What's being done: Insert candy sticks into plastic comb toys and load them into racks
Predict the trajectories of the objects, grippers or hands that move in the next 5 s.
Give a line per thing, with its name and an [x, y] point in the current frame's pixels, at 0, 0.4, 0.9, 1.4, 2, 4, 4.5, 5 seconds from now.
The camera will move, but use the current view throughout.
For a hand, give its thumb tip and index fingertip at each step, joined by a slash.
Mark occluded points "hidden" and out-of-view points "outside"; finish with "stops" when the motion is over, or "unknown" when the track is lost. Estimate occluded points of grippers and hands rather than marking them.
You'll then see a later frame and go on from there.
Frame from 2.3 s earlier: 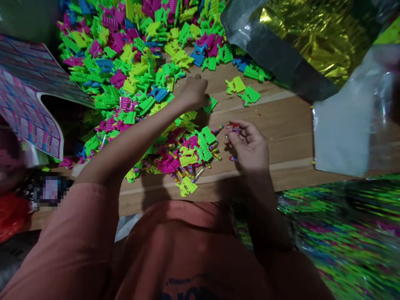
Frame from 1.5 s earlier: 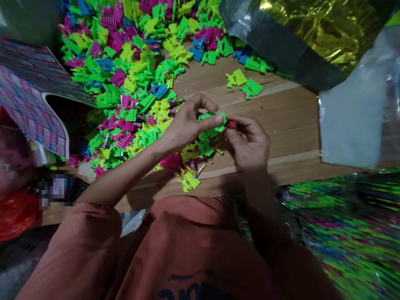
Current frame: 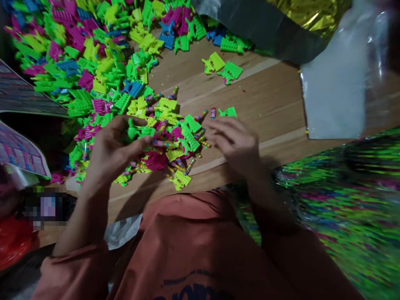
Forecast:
yellow comb toy: [214, 62] [214, 62] [215, 61] [217, 90] [199, 123] [179, 140] hidden hidden
striped candy stick: [213, 113] [212, 111] [232, 103] [238, 101] [213, 126] [205, 146] hidden hidden
striped candy stick: [226, 144] [226, 144] [226, 144] [226, 144] hidden hidden [249, 122] [240, 121]
left hand: [160, 139]/[147, 127] [185, 112]/[182, 98] [215, 79]/[210, 55] [223, 117]/[209, 98] [219, 128]/[200, 119] [186, 142]/[174, 137] unknown
right hand: [207, 137]/[199, 129] [203, 116]/[205, 110] [227, 111]/[223, 100] [232, 109]/[229, 97] [210, 129]/[207, 121] [212, 151]/[208, 139] [236, 126]/[238, 119] [225, 122]/[230, 112]

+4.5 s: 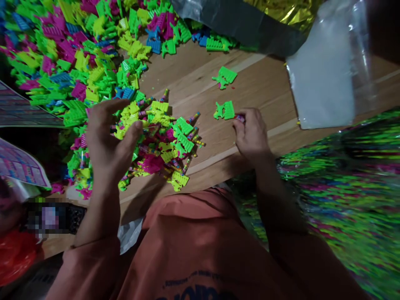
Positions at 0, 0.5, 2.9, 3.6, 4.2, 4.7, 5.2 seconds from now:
black perforated rack: hidden hidden [59, 230] [59, 230] [59, 230] [55, 232] [50, 234]
green comb toy: [224, 110] [208, 107] hidden hidden hidden hidden hidden
striped candy stick: [240, 118] [230, 118] hidden hidden hidden hidden hidden
right hand: [228, 124]/[229, 117] [215, 120]/[220, 111] [168, 179]/[147, 172] [156, 171]/[136, 160] [160, 174]/[141, 181] unknown

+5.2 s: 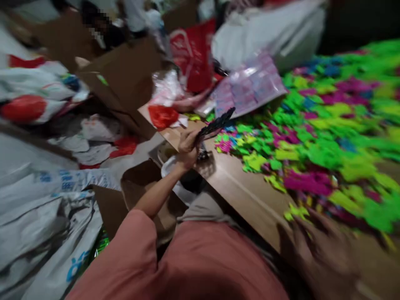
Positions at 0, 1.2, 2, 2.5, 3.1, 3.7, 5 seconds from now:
black perforated rack: [216, 125] [262, 206] [269, 199] [262, 200] [266, 201] [261, 200] [265, 198]
yellow comb toy with candy stick: hidden [301, 203] [238, 185] [232, 180] [234, 182] [232, 176] [235, 173]
pink comb toy with candy stick: hidden hidden hidden hidden [257, 190] [238, 187] [240, 185]
left hand: [200, 135]/[201, 131] [245, 196]/[242, 175] [238, 194]/[240, 175] [242, 190]/[238, 175] [233, 185]/[236, 185] [232, 182]/[236, 181] [238, 183]/[240, 181]

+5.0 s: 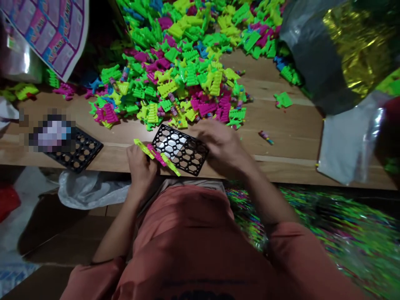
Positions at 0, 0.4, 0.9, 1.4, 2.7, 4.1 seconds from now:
green comb toy with candy stick: hidden [229, 121] [204, 145] [185, 166] [183, 165] [180, 165]
right hand: [196, 138]/[187, 134] [233, 114]/[228, 113] [185, 161]/[188, 155] [184, 165]/[173, 166] [191, 169]/[181, 170] [202, 176]/[191, 173]

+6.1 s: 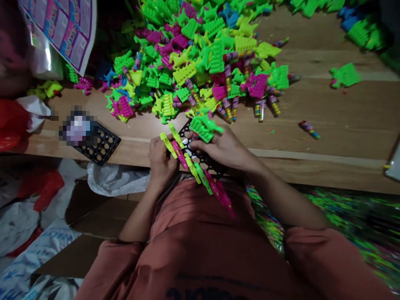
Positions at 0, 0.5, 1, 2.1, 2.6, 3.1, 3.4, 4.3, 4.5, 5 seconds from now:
black perforated rack: [201, 152] [197, 144] [207, 150] [199, 146] [229, 152] [217, 143] [220, 141] [226, 141] [227, 145] [216, 145]
yellow comb toy with candy stick: [168, 145] [165, 144] [167, 143] [158, 140] hidden hidden hidden hidden hidden hidden
pink comb toy with candy stick: [179, 155] [177, 154] [179, 154] [169, 150] hidden hidden hidden hidden hidden hidden
yellow comb toy with candy stick: [192, 167] [190, 168] [192, 166] [182, 162] hidden hidden hidden hidden hidden hidden
green comb toy with candy stick: [203, 178] [201, 178] [203, 177] [195, 173] [217, 179] [211, 177] [211, 173] hidden hidden hidden
pink comb toy with candy stick: [214, 187] [214, 188] [215, 185] [207, 184] [230, 188] [224, 185] [224, 181] hidden hidden hidden
pink comb toy with candy stick: [226, 202] [225, 200] [226, 198] [220, 197] [244, 201] [237, 198] [238, 195] [243, 191] [242, 197] [241, 201]
green comb toy with candy stick: [206, 127] [188, 147] [189, 146] [180, 143] hidden hidden hidden hidden hidden hidden
pink comb toy with candy stick: [219, 92] [219, 92] [215, 103] [192, 153] [219, 160] [211, 161] [213, 157] hidden hidden hidden
striped candy stick: [309, 129] [309, 129] [309, 129] [309, 129] [286, 128] [213, 158] [210, 160] hidden hidden hidden
green comb toy: [346, 76] [346, 76] [346, 76] [346, 76] [346, 76] [346, 76] [346, 76] [342, 73] [312, 100] [225, 163]
left hand: [176, 149]/[178, 141] [175, 149]/[176, 144] [175, 149]/[177, 142] [174, 148]/[170, 151] [202, 162]/[211, 135] [200, 150]/[206, 144] [203, 150]/[209, 140] [213, 151]/[227, 146] [214, 151]/[225, 137] [212, 154]/[223, 138]
right hand: [189, 140]/[190, 138] [189, 142]/[185, 144] [219, 117]/[223, 117] [218, 137]/[211, 134] [278, 135]/[273, 127] [213, 157]/[204, 159] [210, 159]/[202, 161] [341, 86]/[333, 89] [335, 93]/[322, 88] [237, 162]/[221, 174]

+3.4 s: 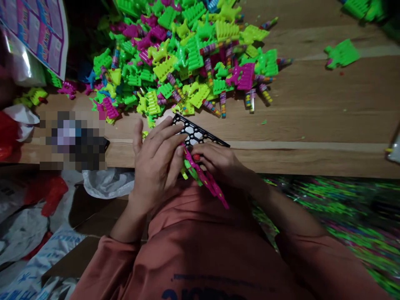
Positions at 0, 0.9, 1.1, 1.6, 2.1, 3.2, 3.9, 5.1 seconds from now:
black perforated rack: [199, 138] [205, 138] [207, 143] [194, 143] [204, 140] [206, 142] [207, 146] [202, 141]
pink comb toy with candy stick: [219, 193] [225, 189] [223, 195] [221, 199] [228, 198] [221, 196] [220, 200] [219, 201]
green comb toy: [342, 54] [329, 55] [296, 86] [205, 162] [204, 167] [199, 166] hidden hidden
left hand: [182, 150]/[189, 139] [194, 149]/[207, 143] [193, 150]/[204, 134] [189, 153]/[203, 135] [198, 166]/[199, 123] [201, 159]/[207, 157] [205, 157]/[210, 147] [214, 164]/[212, 154]
right hand: [196, 157]/[188, 160] [328, 69]/[321, 73] [317, 78]/[305, 73] [214, 159]/[202, 173] [201, 157]/[189, 165] [200, 159]/[189, 161] [215, 106]/[221, 107] [202, 167]/[193, 171]

